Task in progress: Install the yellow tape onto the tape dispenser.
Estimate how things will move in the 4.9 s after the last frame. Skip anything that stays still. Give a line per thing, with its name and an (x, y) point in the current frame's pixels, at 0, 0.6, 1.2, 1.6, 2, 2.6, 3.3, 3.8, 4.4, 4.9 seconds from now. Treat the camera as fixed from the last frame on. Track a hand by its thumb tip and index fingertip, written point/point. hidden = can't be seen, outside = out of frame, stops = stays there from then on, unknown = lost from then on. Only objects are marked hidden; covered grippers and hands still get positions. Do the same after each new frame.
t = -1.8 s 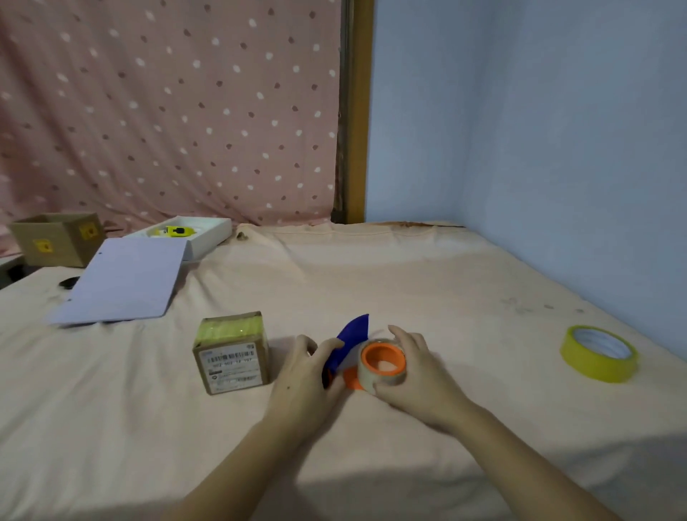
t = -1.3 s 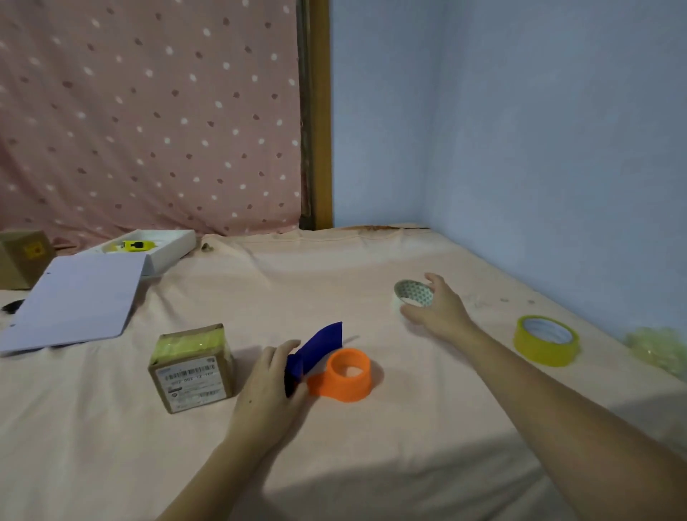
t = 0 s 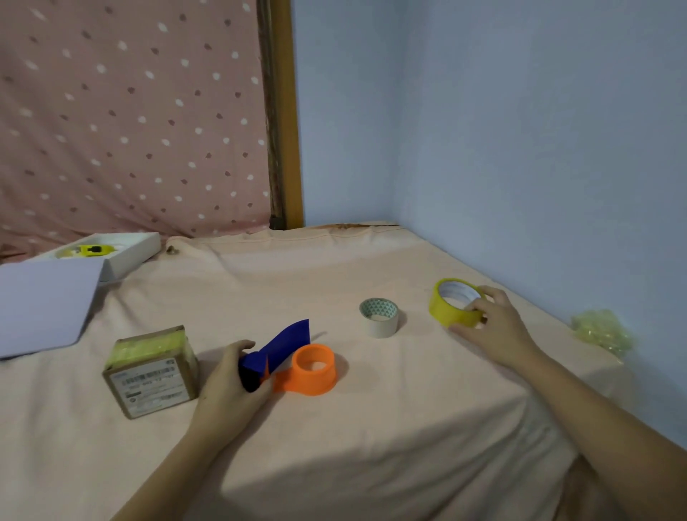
blue and orange tape dispenser: (288, 361) (278, 360) (274, 356) (275, 353) (272, 352) (274, 357) (271, 357) stops
yellow tape roll: (458, 303) (310, 347) (305, 366) (303, 364) (301, 363) (297, 366) (295, 380) (305, 383) stops
left hand: (280, 378)/(254, 344) (271, 377)/(246, 344) (263, 373)/(247, 350) (274, 388)/(278, 369) (291, 383)/(280, 384) (272, 387)/(273, 389) (277, 391)/(251, 349) (272, 384)/(253, 353) (262, 376)/(255, 355) (259, 375)/(254, 351)
right hand: (453, 333)/(462, 321) (315, 378)/(318, 358) (309, 394)/(310, 361) (294, 391)/(316, 367) (289, 386)/(308, 361) (282, 395)/(277, 363) (278, 373)/(284, 379) (275, 373)/(275, 376) (270, 369)/(271, 373) (266, 385)/(272, 379)

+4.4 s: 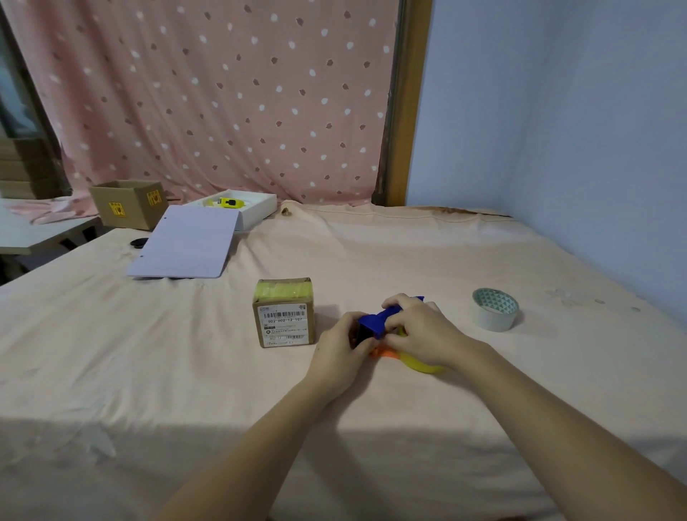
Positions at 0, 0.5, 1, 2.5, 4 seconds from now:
blue and orange tape dispenser: (381, 325) (381, 325) (383, 326) (393, 326) (435, 331)
yellow tape roll: (421, 356) (421, 354) (422, 355) (421, 339) (460, 357)
left hand: (376, 339)/(370, 319) (372, 338)/(368, 315) (372, 339)/(366, 309) (357, 337)/(371, 315) (373, 345)/(379, 342)
right hand: (383, 335)/(381, 339) (378, 349)/(383, 345) (382, 351)/(387, 347) (403, 352)/(403, 294) (478, 345)/(466, 320)

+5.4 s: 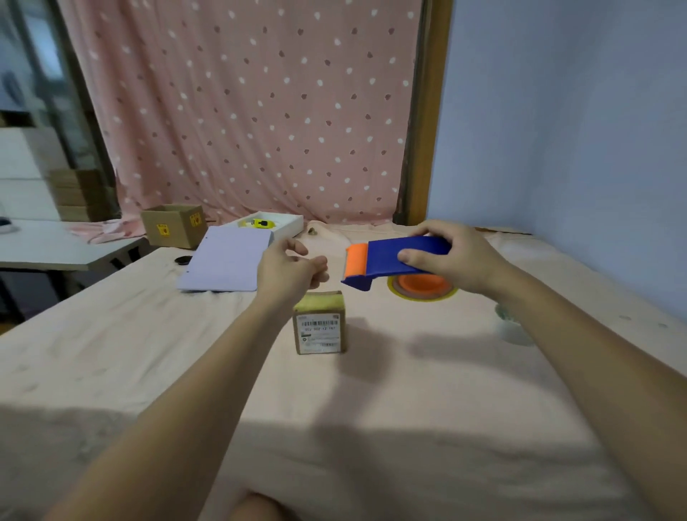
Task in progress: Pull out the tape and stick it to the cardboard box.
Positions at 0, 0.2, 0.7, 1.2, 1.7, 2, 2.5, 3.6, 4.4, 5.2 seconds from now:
blue and orange tape dispenser: (395, 262) (366, 249) (355, 255) (350, 251) (346, 247) (348, 250) (349, 254) (382, 270) (420, 279) (402, 299)
yellow tape roll: (423, 286) (396, 268) (385, 266) (378, 253) (374, 247) (374, 251) (374, 253) (410, 276) (450, 285) (430, 301)
left hand: (319, 259)/(303, 255) (291, 259)/(273, 253) (268, 286)/(252, 282) (275, 301)/(260, 297) (281, 306)/(278, 302) (285, 308)/(285, 308) (291, 304)/(286, 310) (341, 317)/(331, 302) stops
right hand: (400, 253)/(405, 243) (368, 236)/(370, 229) (351, 239)/(347, 234) (339, 232)/(339, 234) (333, 230)/(334, 234) (333, 235)/(337, 239) (333, 237)/(336, 242) (375, 250)/(373, 252) (414, 258)/(409, 261) (392, 280)/(389, 286)

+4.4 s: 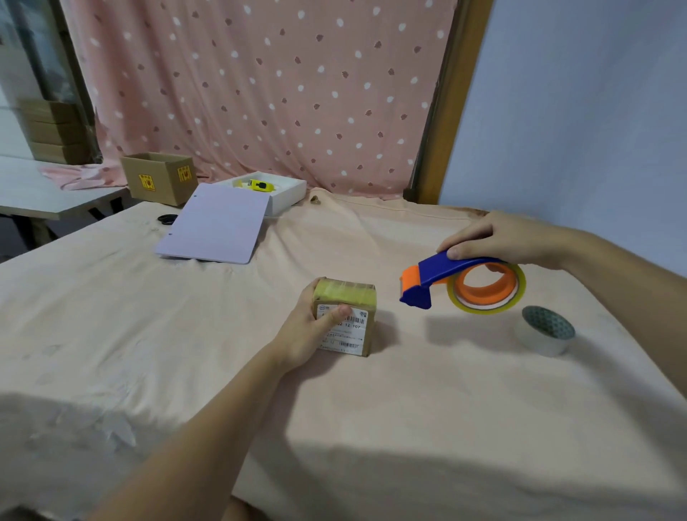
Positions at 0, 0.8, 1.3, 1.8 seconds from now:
blue and orange tape dispenser: (449, 274) (422, 295) (402, 313) (450, 309)
yellow tape roll: (486, 286) (457, 301) (430, 309) (477, 326)
left hand: (346, 309)/(340, 289) (348, 308)/(344, 292) (352, 307)/(349, 298) (355, 306)/(350, 301)
right hand: (446, 248)/(437, 251) (413, 271)/(408, 278) (391, 294)/(387, 298) (459, 288)/(449, 294)

